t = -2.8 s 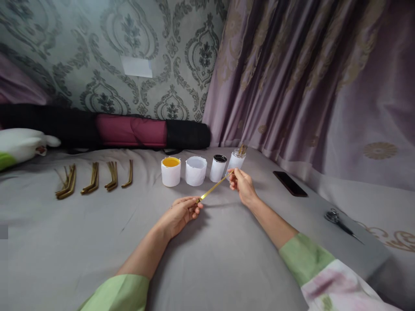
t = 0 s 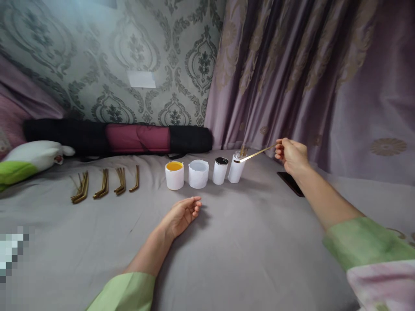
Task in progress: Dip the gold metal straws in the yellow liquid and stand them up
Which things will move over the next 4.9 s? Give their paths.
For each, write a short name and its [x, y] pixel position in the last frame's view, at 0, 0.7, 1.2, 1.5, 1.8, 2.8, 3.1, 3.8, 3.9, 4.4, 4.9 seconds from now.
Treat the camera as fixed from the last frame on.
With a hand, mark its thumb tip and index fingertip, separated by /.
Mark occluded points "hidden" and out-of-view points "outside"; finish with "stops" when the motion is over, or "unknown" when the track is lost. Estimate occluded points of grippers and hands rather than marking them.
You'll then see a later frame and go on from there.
gold metal straw: [255, 154] [258, 147] [257, 146] [255, 144] [251, 147] [245, 152] [244, 152] hidden hidden hidden hidden
right hand: [282, 138]/[278, 142] [287, 128]/[281, 132] [281, 124]/[275, 129] [271, 126]/[265, 130] [262, 131]/[258, 135] [251, 145]/[247, 149] stops

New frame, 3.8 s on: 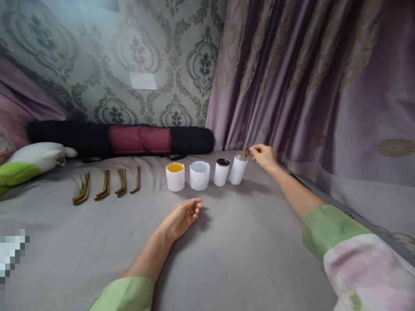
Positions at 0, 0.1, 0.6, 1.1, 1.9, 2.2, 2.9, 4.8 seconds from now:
left hand: [197, 202]/[200, 200] [197, 202]/[200, 200] [197, 201]/[200, 200] [197, 201]/[200, 199] [196, 202]/[199, 200] [196, 201]/[199, 199] [196, 201]/[199, 199] [187, 198]/[188, 196]
right hand: [250, 148]/[249, 150] [251, 149]/[250, 150] [250, 149]/[250, 150] [253, 147]/[251, 150] [258, 147]/[254, 150] [259, 148]/[255, 152] [248, 159]/[245, 164] [212, 188]/[210, 193]

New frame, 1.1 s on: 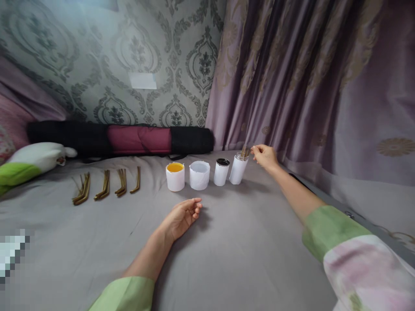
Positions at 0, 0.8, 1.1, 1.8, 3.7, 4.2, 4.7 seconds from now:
left hand: [197, 201]/[200, 199] [196, 202]/[199, 200] [196, 201]/[199, 199] [196, 201]/[199, 199] [187, 198]/[188, 196] [165, 191]/[164, 192] [142, 189]/[142, 188]
right hand: [253, 147]/[251, 150] [258, 147]/[254, 150] [259, 147]/[255, 151] [248, 158]/[245, 164] [212, 188]/[210, 193] stops

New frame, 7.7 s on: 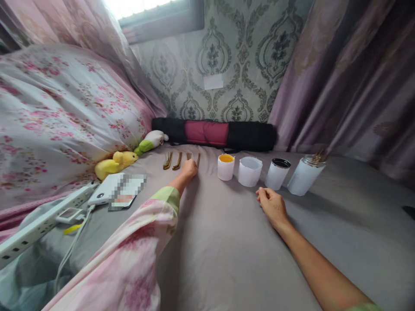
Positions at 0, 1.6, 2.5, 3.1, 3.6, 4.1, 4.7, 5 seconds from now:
gold metal straw: hidden hidden [205, 165] [208, 167] [206, 166] [210, 158] [224, 157] [233, 159]

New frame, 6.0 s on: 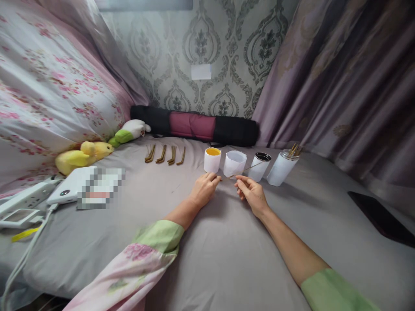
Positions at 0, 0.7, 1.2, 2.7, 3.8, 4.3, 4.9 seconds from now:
gold metal straw: [236, 177] [241, 180] [242, 180] [245, 180] [245, 182] stops
left hand: [218, 184]/[222, 180] [219, 185]/[224, 183] [218, 184]/[223, 183] [227, 184]/[228, 186] stops
right hand: [238, 180]/[236, 178] [241, 179]/[237, 179] [242, 179]/[238, 179] [244, 179]/[241, 180] [246, 180]/[242, 181] [253, 178]/[248, 180] [264, 175]/[257, 178]

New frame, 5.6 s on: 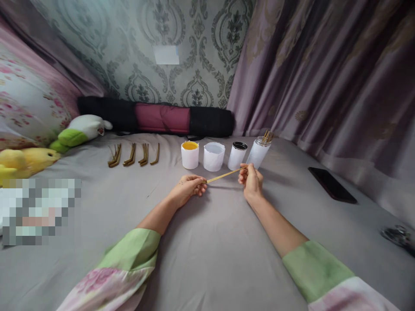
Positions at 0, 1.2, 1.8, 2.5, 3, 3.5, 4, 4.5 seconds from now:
gold metal straw: [224, 175] [229, 173] [264, 158] [292, 137] [294, 129] [290, 129] [282, 131] [274, 135]
left hand: [207, 180]/[208, 181] [198, 176]/[201, 177] stops
right hand: [250, 163]/[242, 166] [254, 159]/[251, 163] [297, 143]/[292, 147] [348, 113]/[335, 118] [348, 102]/[334, 108] [330, 102]/[319, 108] [304, 108]/[298, 114] [285, 120]/[280, 124]

